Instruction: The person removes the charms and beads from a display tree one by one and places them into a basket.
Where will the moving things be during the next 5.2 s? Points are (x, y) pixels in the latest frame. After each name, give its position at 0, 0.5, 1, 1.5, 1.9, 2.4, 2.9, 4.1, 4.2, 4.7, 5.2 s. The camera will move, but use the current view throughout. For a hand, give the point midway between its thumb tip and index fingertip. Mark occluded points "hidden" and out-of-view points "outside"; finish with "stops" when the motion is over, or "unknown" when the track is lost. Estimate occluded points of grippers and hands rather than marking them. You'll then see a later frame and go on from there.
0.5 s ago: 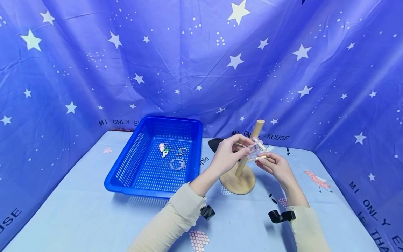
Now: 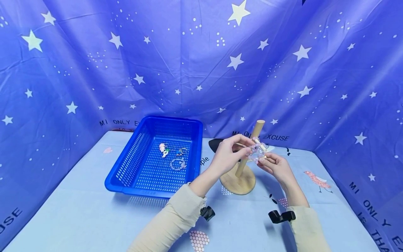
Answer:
pale pink bead bracelet: (258, 151) (260, 153) (261, 155) (260, 157) (253, 155) (246, 154) (237, 150) (207, 137) (204, 136) (185, 132) (177, 127)
left hand: (256, 147) (257, 147) (259, 147) (258, 146) (253, 144) (246, 142) (236, 138) (204, 126) (200, 126) (181, 121) (173, 118)

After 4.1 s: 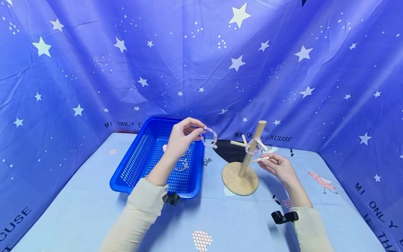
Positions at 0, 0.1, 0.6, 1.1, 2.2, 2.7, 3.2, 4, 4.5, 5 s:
pale pink bead bracelet: (209, 137) (206, 137) (187, 132) (179, 128) (167, 164) stops
left hand: (206, 127) (202, 126) (183, 122) (175, 119) (168, 157) (165, 155) (172, 138) (179, 114) (188, 110) (203, 115)

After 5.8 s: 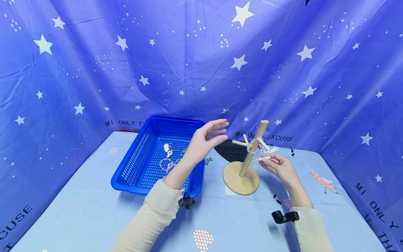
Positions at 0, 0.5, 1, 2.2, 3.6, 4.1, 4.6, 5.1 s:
pale purple bead bracelet: (256, 148) (256, 148) (256, 148) (257, 150) (261, 156) (261, 164) (254, 162) (245, 158)
left hand: (230, 129) (242, 135) (254, 143) (261, 148) (265, 149) (266, 152) (259, 149) (251, 146)

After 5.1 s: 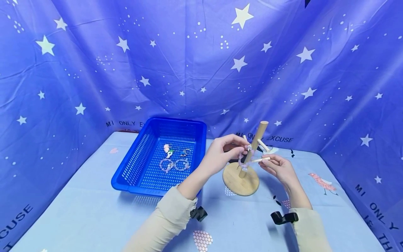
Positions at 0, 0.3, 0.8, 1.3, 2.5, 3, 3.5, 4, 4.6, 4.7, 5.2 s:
pale purple bead bracelet: (245, 159) (241, 157) (233, 153) (225, 145) (199, 126) (191, 128) (186, 133) (184, 140) (182, 141) (182, 141) (180, 146)
left hand: (250, 146) (244, 146) (236, 143) (227, 134) (199, 116) (191, 119) (187, 126) (187, 133) (183, 136) (182, 136) (182, 132)

